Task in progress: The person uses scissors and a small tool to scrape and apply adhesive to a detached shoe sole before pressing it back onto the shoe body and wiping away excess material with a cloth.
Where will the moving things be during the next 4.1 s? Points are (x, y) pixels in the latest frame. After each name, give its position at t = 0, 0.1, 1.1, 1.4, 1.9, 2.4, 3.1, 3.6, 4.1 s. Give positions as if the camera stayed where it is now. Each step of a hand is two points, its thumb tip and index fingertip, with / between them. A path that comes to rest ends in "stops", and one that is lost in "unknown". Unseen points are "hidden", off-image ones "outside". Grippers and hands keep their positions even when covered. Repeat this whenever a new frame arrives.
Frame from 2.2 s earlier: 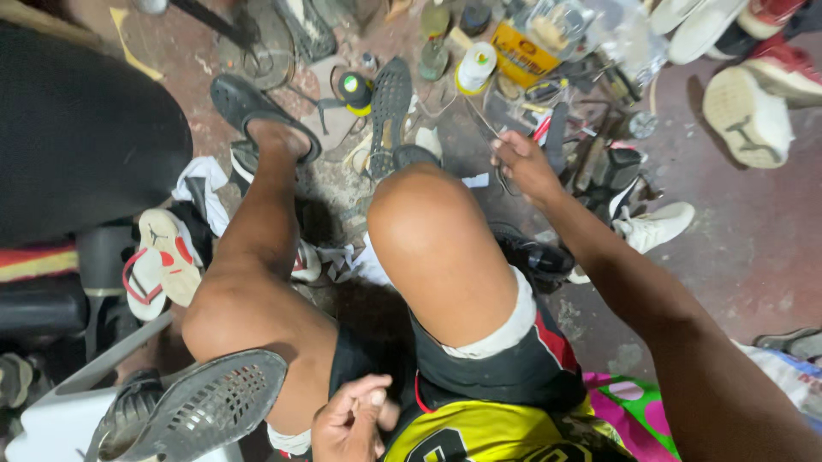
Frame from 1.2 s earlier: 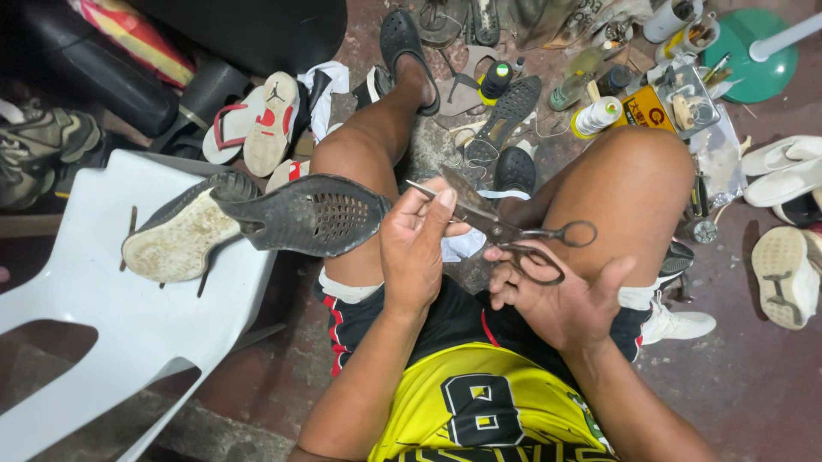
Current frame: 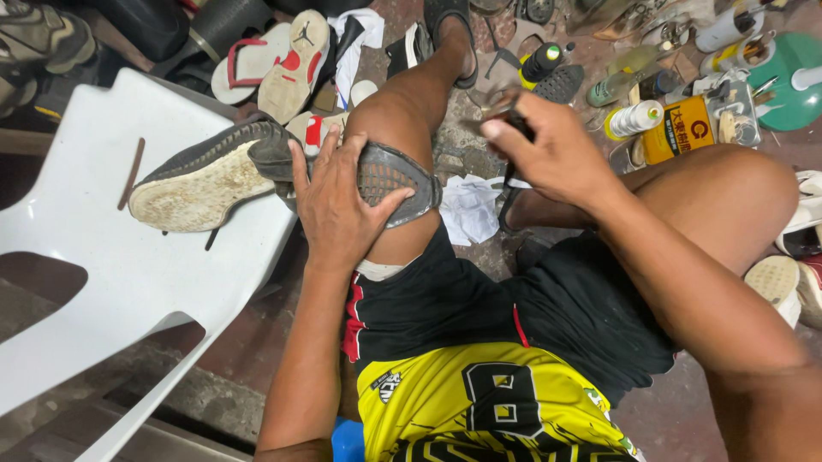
metal scissors: (511, 123) (456, 141) (436, 159) (434, 156) (423, 155) (422, 153) (420, 156) (424, 177) (416, 144)
black sneaker with peeled-back perforated sole: (366, 173) (366, 178) (365, 181) (367, 176) (371, 192) (369, 193) (363, 190) (364, 192) (373, 190)
left hand: (410, 192)/(360, 136) (408, 194)/(359, 134) (403, 200)/(366, 133) (404, 198)/(367, 129) (390, 159)/(373, 141) (386, 159)/(375, 143) (378, 154)/(369, 140) (378, 152)/(366, 138) (388, 148)/(374, 137)
right hand: (489, 129)/(499, 131) (449, 141)/(467, 127) (431, 162)/(436, 147) (432, 161)/(436, 147) (424, 164)/(432, 148) (423, 166)/(429, 152) (421, 167)/(426, 154) (421, 186)/(426, 171) (416, 161)/(425, 145)

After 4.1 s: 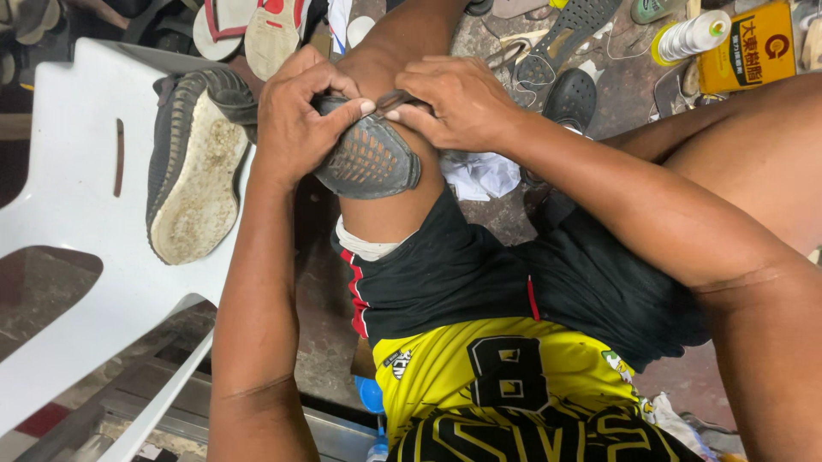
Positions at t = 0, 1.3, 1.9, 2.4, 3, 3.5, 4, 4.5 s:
metal scissors: (398, 100) (442, 105) (434, 104) (433, 100) (447, 105) (388, 85) stops
black sneaker with peeled-back perforated sole: (357, 157) (368, 140) (367, 142) (370, 142) (358, 137) (354, 148) (351, 154) (355, 155)
left hand: (366, 109)/(348, 97) (375, 91)/(355, 91) (377, 85)/(359, 75) (377, 85)/(363, 71) (363, 81)/(355, 77) (343, 105)/(359, 92) (342, 108)/(356, 96) (346, 107)/(355, 83)
right hand: (400, 120)/(409, 100) (416, 121)/(410, 101) (418, 123)/(410, 102) (415, 121)/(406, 98) (424, 104)/(412, 93) (393, 100)/(406, 82) stops

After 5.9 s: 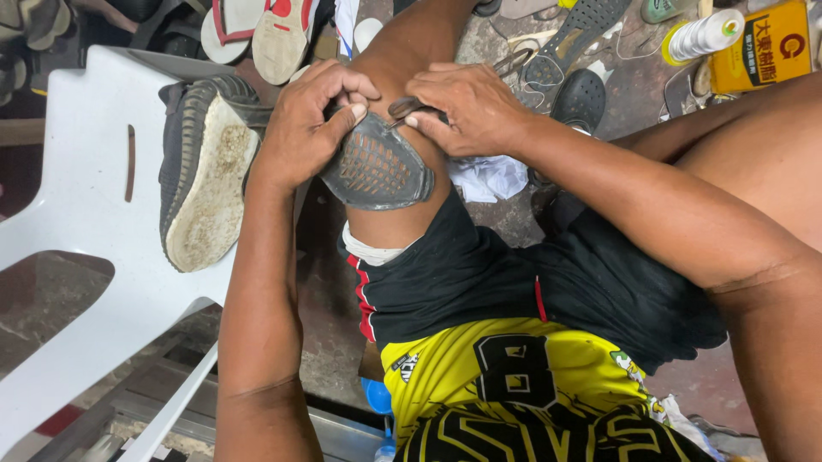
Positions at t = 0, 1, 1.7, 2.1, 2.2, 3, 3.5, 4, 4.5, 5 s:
metal scissors: (411, 109) (404, 101) (418, 119) (469, 110) (469, 112) (434, 108) (422, 124) (432, 109) stops
black sneaker with peeled-back perforated sole: (366, 162) (373, 162) (370, 159) (374, 162) (385, 170) (341, 160) (340, 162) (328, 151) (323, 145) (319, 151)
left hand: (358, 114)/(365, 94) (349, 109)/(373, 88) (343, 107)/(365, 89) (355, 122)/(367, 98) (373, 133)/(373, 103) (290, 166)/(306, 194) (294, 196)/(333, 195) (341, 204)/(343, 191) (349, 210)/(345, 184) (354, 210)/(344, 189)
right hand: (415, 121)/(419, 101) (412, 111)/(418, 90) (425, 128)/(429, 112) (439, 116)/(454, 122) (440, 120)/(455, 124) (399, 153)/(411, 116) (394, 146)/(385, 119) (398, 123)/(393, 98) (409, 121)/(403, 94) (408, 126)/(401, 97)

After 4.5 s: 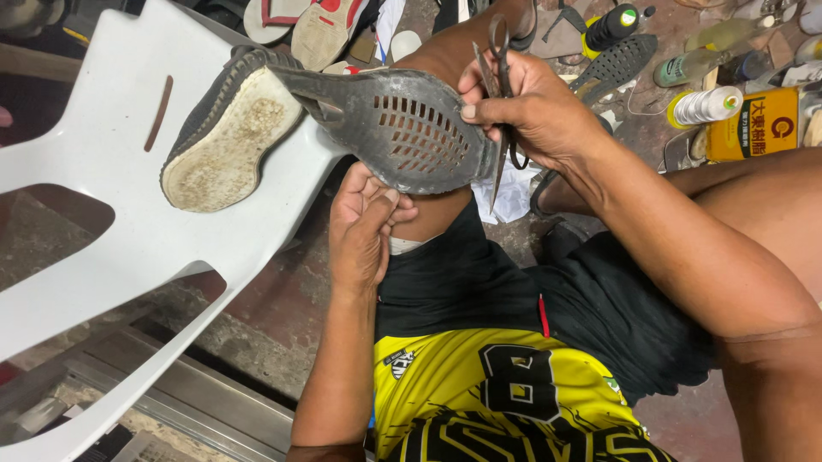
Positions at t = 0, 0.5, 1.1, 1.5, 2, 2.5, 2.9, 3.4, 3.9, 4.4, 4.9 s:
metal scissors: (501, 105) (498, 109) (497, 107) (500, 106) (492, 103) (437, 158) (440, 156) (446, 161) (460, 156) (447, 165) (450, 172)
left hand: (391, 189)/(392, 163) (396, 191)/(391, 168) (400, 188)/(396, 160) (394, 191)/(398, 158) (393, 164)/(400, 174) (387, 160)/(403, 168) (393, 159)/(405, 168) (397, 158)/(407, 170) (400, 159)/(412, 172) stops
right hand: (469, 114)/(468, 87) (468, 117)/(468, 89) (466, 116)/(468, 90) (467, 112)/(471, 87) (468, 127)/(486, 114) (438, 172)/(451, 155) (436, 195)/(457, 153) (438, 192)/(462, 154) (446, 182)/(456, 148) (442, 202)/(466, 160) (443, 203)/(464, 160)

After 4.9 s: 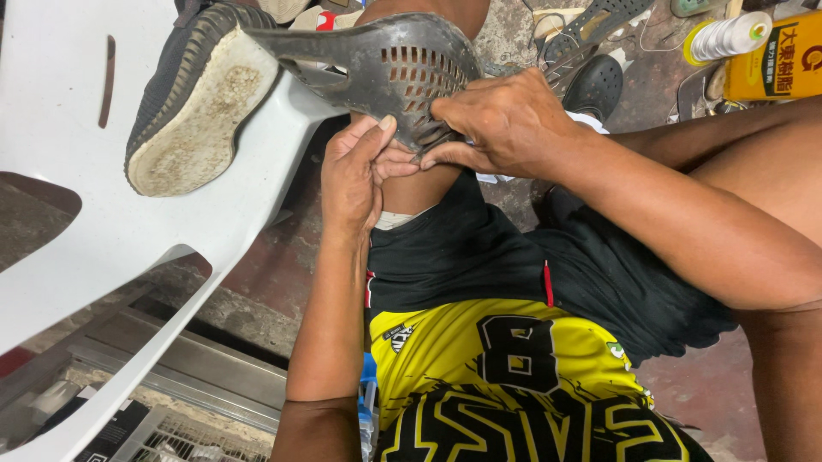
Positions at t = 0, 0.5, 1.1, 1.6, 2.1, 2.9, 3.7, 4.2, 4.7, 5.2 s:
metal scissors: (437, 132) (431, 127) (433, 124) (435, 131) (518, 62) (515, 73) (588, 97) (560, 95) (434, 133) (565, 104)
black sneaker with peeled-back perforated sole: (372, 71) (374, 69) (375, 71) (377, 72) (374, 66) (371, 65) (343, 68) (358, 71) (360, 75) (368, 71)
left hand: (383, 120)/(400, 130) (386, 121)/(404, 128) (390, 120)/(409, 123) (388, 121)/(405, 130) (383, 121)/(396, 133) (384, 136)/(398, 117) (352, 122)/(372, 104) (372, 117)/(393, 105) (378, 117)/(398, 106) (381, 118)/(400, 99)
right hand: (430, 168)/(451, 118) (431, 165)/(454, 114) (431, 163)/(453, 115) (428, 156)/(454, 119) (459, 86)/(496, 65) (461, 82)/(485, 36) (429, 165)/(464, 113) (428, 161)/(454, 126) stops

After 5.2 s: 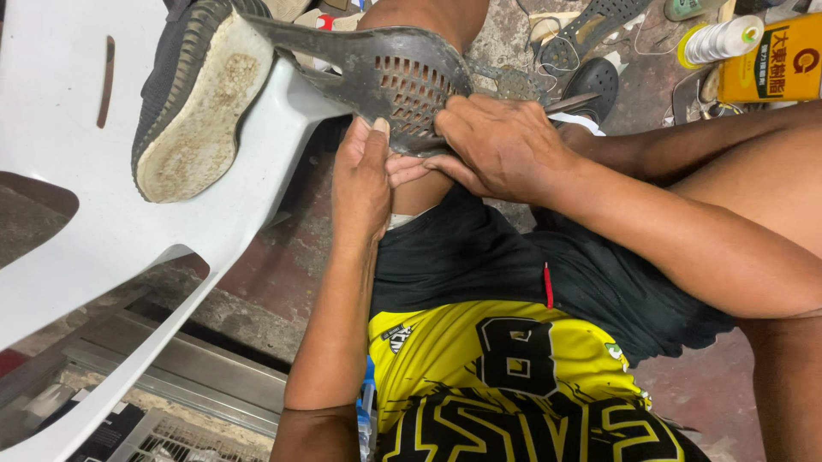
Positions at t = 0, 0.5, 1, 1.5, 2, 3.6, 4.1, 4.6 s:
metal scissors: (563, 105) (435, 140) (438, 140) (435, 139) (487, 89) outside (662, 129) (677, 152)
black sneaker with peeled-back perforated sole: (367, 74) (368, 75) (371, 73) (366, 71) (371, 61) (420, 100) stops
white cloth rag: (481, 156) (481, 156) (481, 156) (481, 156) (481, 156) (481, 156) (481, 156) (500, 162)
left hand: (380, 120)/(399, 102) (381, 119)/(399, 101) (383, 117)/(404, 105) (379, 116)/(400, 105) (401, 122)/(405, 108) (580, 104)/(570, 93) (525, 117)/(511, 104) (500, 134)/(484, 112)
right hand: (430, 165)/(454, 133) (434, 166)/(454, 133) (433, 164)/(458, 131) (433, 165)/(452, 131) (468, 90)/(472, 93) (818, 90)/outside (650, 136)/(668, 128) (654, 152)/(648, 154)

